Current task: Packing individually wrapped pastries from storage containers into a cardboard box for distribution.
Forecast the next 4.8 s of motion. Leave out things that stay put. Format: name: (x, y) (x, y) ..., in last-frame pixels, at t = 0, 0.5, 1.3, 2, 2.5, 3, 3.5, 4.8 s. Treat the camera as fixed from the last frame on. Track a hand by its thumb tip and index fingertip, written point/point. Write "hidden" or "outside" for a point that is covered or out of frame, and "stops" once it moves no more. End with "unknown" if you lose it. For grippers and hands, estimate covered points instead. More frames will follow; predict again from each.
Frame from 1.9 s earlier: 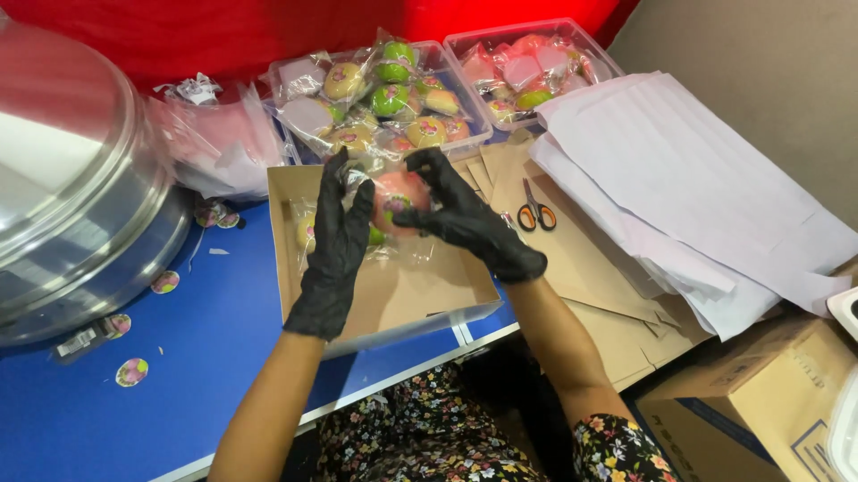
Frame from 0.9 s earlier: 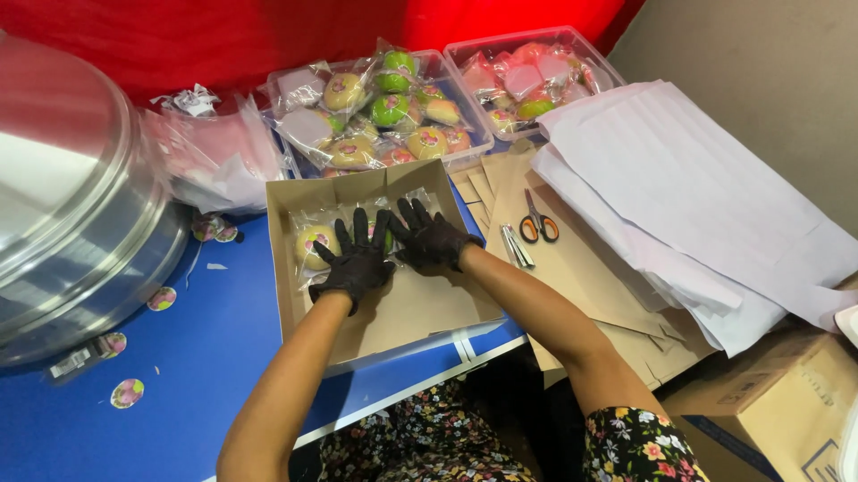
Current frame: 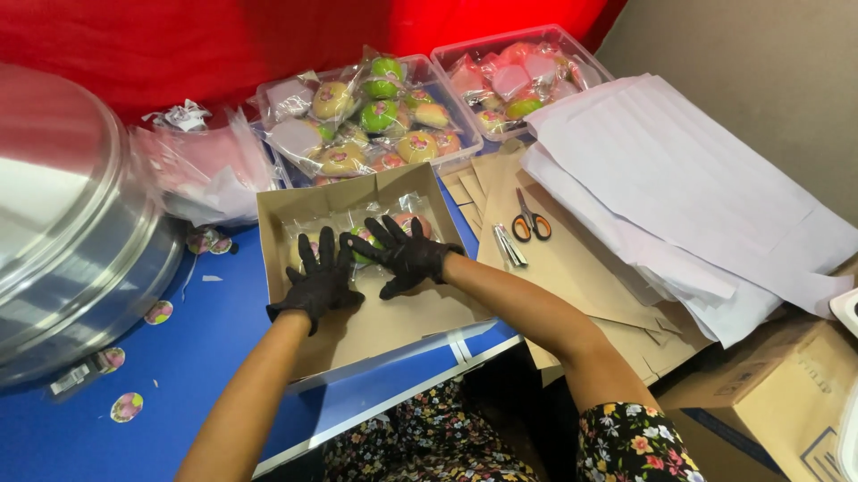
wrapped green pastry: (379, 116) (379, 116) (384, 114) (376, 260) (375, 280) (367, 285) (379, 293) (369, 265)
left hand: (365, 296)/(345, 241) (349, 232)/(341, 210) (343, 188)/(370, 184) (376, 261)/(343, 207) (334, 271)/(333, 259) (313, 282)/(326, 274) (323, 290)/(337, 283) (323, 260)/(325, 247)
right hand: (382, 299)/(350, 242) (427, 138)/(430, 120) (402, 94)/(398, 93) (411, 229)/(403, 217) (399, 251)/(411, 227) (407, 251)/(426, 237) (404, 278)/(413, 245) (390, 282)/(418, 223)

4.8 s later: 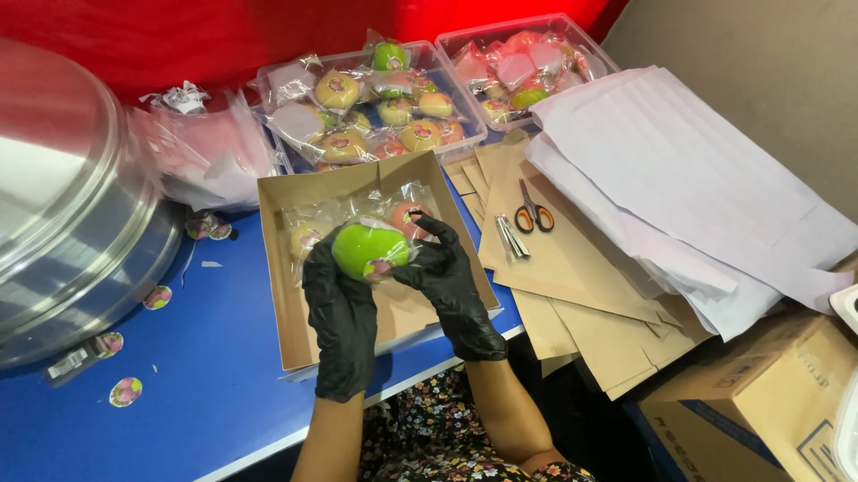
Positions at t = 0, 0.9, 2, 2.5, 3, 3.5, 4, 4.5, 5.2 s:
wrapped green pastry: (370, 250) (393, 275) (375, 255) (390, 270) (408, 256) (408, 263) (371, 234) (352, 268) (355, 288)
left hand: (324, 245)/(325, 231) (370, 262)/(354, 250) (326, 257)/(325, 248) (348, 246)/(354, 245) (370, 262)/(348, 251) (396, 272)/(366, 223) (358, 231)/(332, 204) (348, 250)/(294, 197) (340, 315)/(319, 248)
right hand: (391, 267)/(420, 209) (402, 239)/(408, 236) (417, 264)/(425, 219) (386, 289)/(403, 237) (406, 259)/(429, 222) (403, 273)/(421, 227) (414, 219)/(419, 181) (368, 301)/(327, 231) (358, 301)/(324, 261)

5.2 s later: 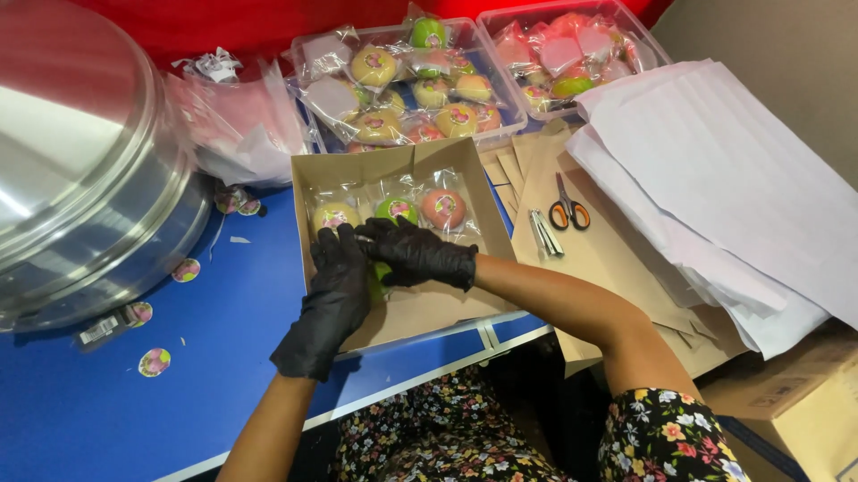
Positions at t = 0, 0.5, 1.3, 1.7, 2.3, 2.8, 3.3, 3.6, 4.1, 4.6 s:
wrapped green pastry: (377, 274) (371, 291) (377, 278) (376, 282) (377, 280) (376, 287) stops
wrapped pale yellow pastry: (331, 100) (331, 100) (331, 100) (331, 100) (331, 100) (331, 100) (354, 83) (368, 72) (405, 197) (400, 226)
left hand: (360, 301)/(343, 231) (378, 268)/(354, 214) (393, 306)/(360, 216) (383, 310)/(366, 224) (395, 325)/(375, 250) (365, 182)/(361, 157) (349, 173)/(346, 151) (344, 183)/(329, 154) (413, 219)/(372, 177) (369, 249)/(359, 232)
right hand: (379, 288)/(348, 245) (392, 260)/(380, 206) (419, 286)/(387, 205) (394, 297)/(367, 252) (413, 309)/(383, 263) (348, 149)/(350, 111) (325, 100)/(318, 75) (373, 70)/(387, 56) (428, 212)/(439, 167) (442, 202)/(458, 194)

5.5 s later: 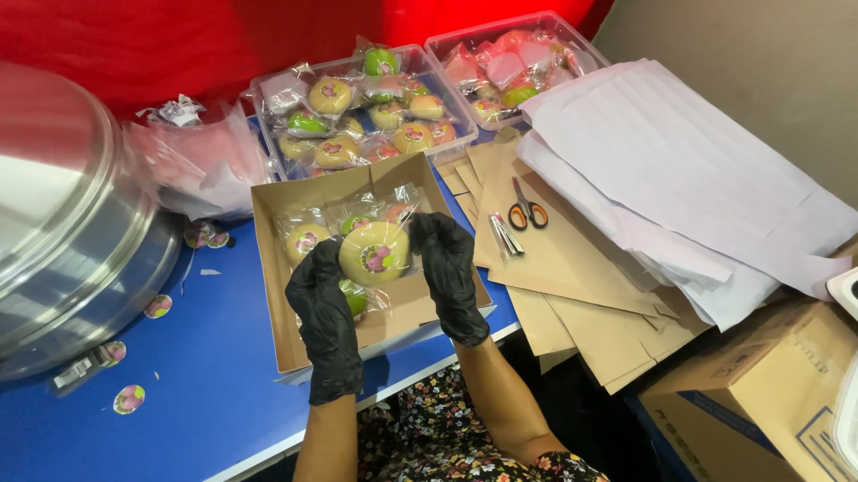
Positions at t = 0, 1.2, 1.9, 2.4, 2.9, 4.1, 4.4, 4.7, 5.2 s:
wrapped pale yellow pastry: (374, 253) (386, 279) (399, 261) (408, 276) (396, 265) (398, 274) (399, 279) (398, 280) (411, 274)
left hand: (330, 235)/(327, 235) (353, 259)/(350, 254) (362, 277)/(347, 262) (372, 291)/(351, 281) (378, 265)/(347, 222) (350, 333)/(350, 269) (349, 331)/(349, 271) (346, 327)/(346, 270) (383, 326)/(372, 267)
right hand: (421, 217)/(412, 234) (404, 251)/(427, 194) (401, 263)/(418, 229) (412, 272)/(424, 241) (422, 286)/(441, 186) (426, 298)/(378, 249) (418, 304)/(381, 250) (422, 312)/(376, 242) (388, 294)/(362, 238)

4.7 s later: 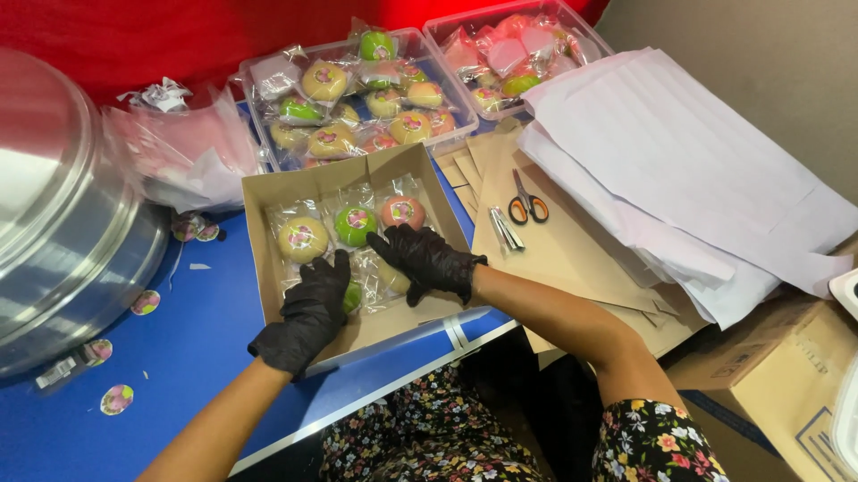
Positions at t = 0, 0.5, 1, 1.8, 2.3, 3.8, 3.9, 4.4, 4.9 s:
wrapped green pastry: (379, 74) (379, 74) (379, 74) (421, 61) (383, 228) (354, 221) (356, 215) (334, 250) (332, 253)
left hand: (339, 322)/(338, 264) (377, 323)/(366, 262) (373, 265)/(370, 226) (351, 222)/(339, 178) (392, 254)/(372, 217) (292, 200)/(316, 218) (300, 192)/(319, 213) (301, 227)/(296, 217) (314, 247)/(311, 223)
right hand: (417, 308)/(370, 236) (382, 291)/(355, 232) (392, 109)/(386, 79) (424, 72)/(423, 53) (402, 222)/(414, 172) (402, 171)/(391, 198) (396, 162)/(393, 185) (366, 224)/(365, 220) (372, 231)/(364, 219)

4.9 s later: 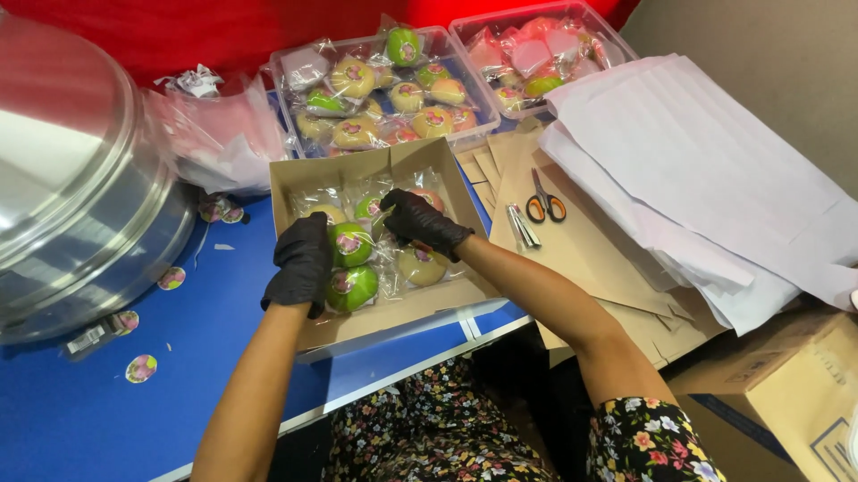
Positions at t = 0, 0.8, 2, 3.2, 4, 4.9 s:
wrapped pink pastry: (461, 119) (461, 119) (461, 119) (451, 124) (462, 69) (384, 170)
left hand: (331, 237)/(329, 213) (345, 265)/(345, 234) (349, 315)/(368, 262) (369, 230)/(379, 199) (369, 206)/(373, 175) (354, 158)/(332, 159)
right hand: (388, 224)/(381, 212) (393, 209)/(387, 199) (419, 292)/(403, 258) (439, 143)/(440, 112) (454, 98)/(469, 34) (423, 131)/(415, 126)

